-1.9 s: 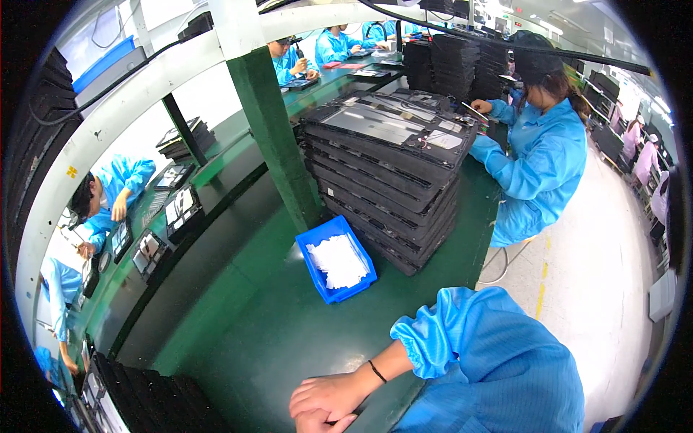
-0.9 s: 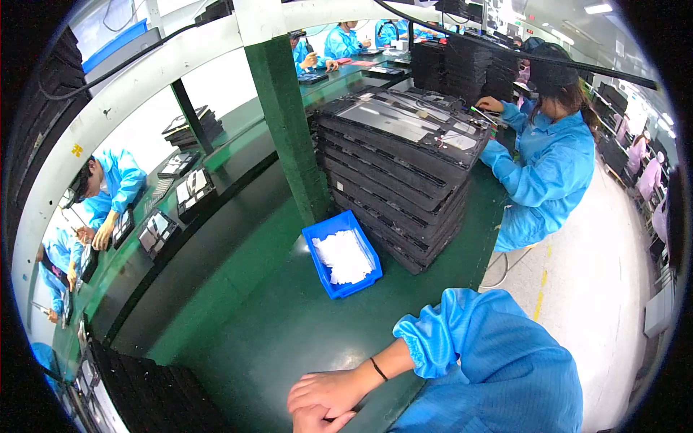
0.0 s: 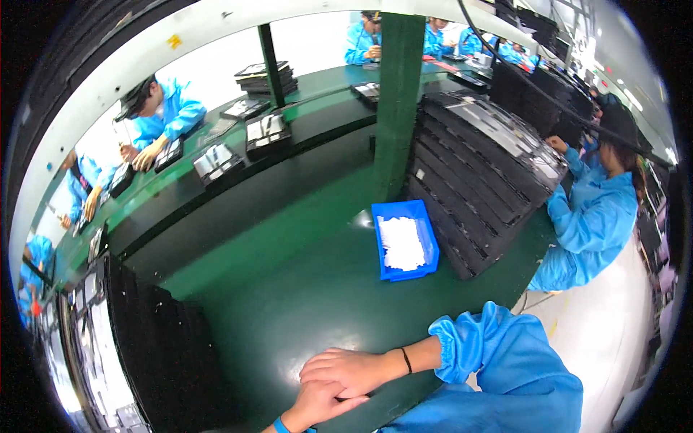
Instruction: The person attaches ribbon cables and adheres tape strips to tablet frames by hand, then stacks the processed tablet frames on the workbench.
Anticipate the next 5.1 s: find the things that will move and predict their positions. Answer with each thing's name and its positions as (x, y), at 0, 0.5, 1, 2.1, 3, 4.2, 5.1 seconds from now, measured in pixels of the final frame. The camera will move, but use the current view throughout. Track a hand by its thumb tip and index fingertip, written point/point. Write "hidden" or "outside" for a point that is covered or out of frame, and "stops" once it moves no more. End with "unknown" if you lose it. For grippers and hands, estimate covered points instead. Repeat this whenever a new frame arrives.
black tablet frame with silver panel: hidden (364, 158) (364, 158) (364, 158) (364, 158) (342, 189) (288, 287)
left hand: (366, 403)/(349, 389) (370, 403)/(350, 392) (368, 405)/(349, 390) (367, 404)/(349, 390) (364, 401)/(349, 386) (367, 390)/(362, 388) (281, 355)/(267, 331)
right hand: (333, 396)/(307, 383) (334, 394)/(306, 380) (333, 395)/(306, 381) (333, 396)/(308, 381) (332, 393)/(306, 380) (344, 170)/(348, 164) (304, 247)/(292, 221)

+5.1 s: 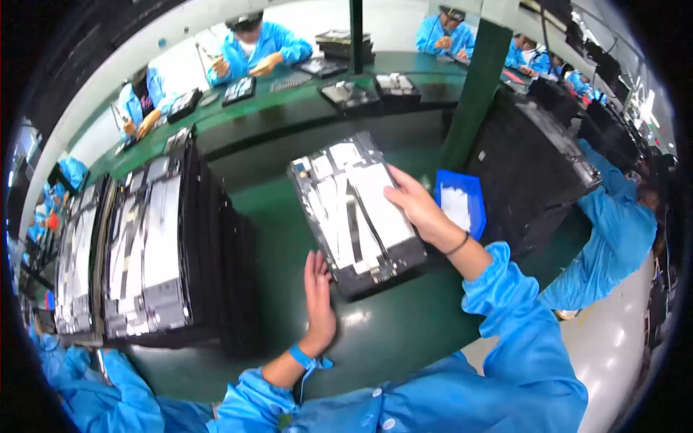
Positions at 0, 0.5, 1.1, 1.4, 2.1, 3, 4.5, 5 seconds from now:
black tablet frame with silver panel: (356, 215) (374, 293) (369, 288) (371, 289) (373, 291) (372, 283) (373, 293) (371, 293)
wide black ribbon cable: (353, 225) (371, 294) (394, 361) (394, 364) (374, 296) stops
narrow black ribbon cable: (370, 225) (389, 286) (389, 286) (404, 302) (394, 291) (405, 346) (392, 302) (388, 302)
left hand: (330, 280)/(319, 257) (369, 325)/(350, 296) (373, 349)/(383, 346) (376, 351)/(386, 351) (374, 304)/(367, 300) (395, 336)/(405, 328) (391, 303)/(384, 301) (390, 304)/(377, 302)
right hand: (384, 181)/(374, 160) (410, 282)/(405, 255) (385, 334)/(382, 325) (411, 272)/(414, 267) (403, 352)/(390, 341) (406, 328)/(401, 320) (410, 342)/(409, 333) (408, 341)/(406, 333)

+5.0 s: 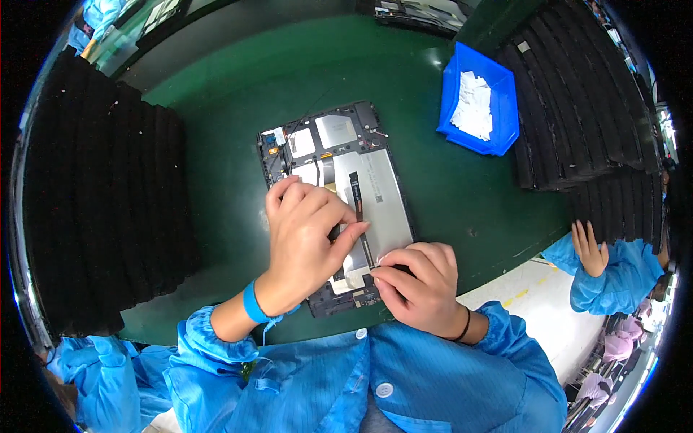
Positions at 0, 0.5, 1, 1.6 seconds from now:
black tablet frame with silver panel: (337, 208) (341, 211) (349, 205) (66, 171)
narrow black ribbon cable: (361, 221) (360, 217) (365, 206) hidden
left hand: (363, 229)/(345, 226) (366, 251)/(347, 181) (289, 219)/(275, 188) (292, 208)/(296, 187)
right hand: (383, 282)/(381, 273) (385, 281)/(384, 274) (396, 218)/(408, 167) unknown

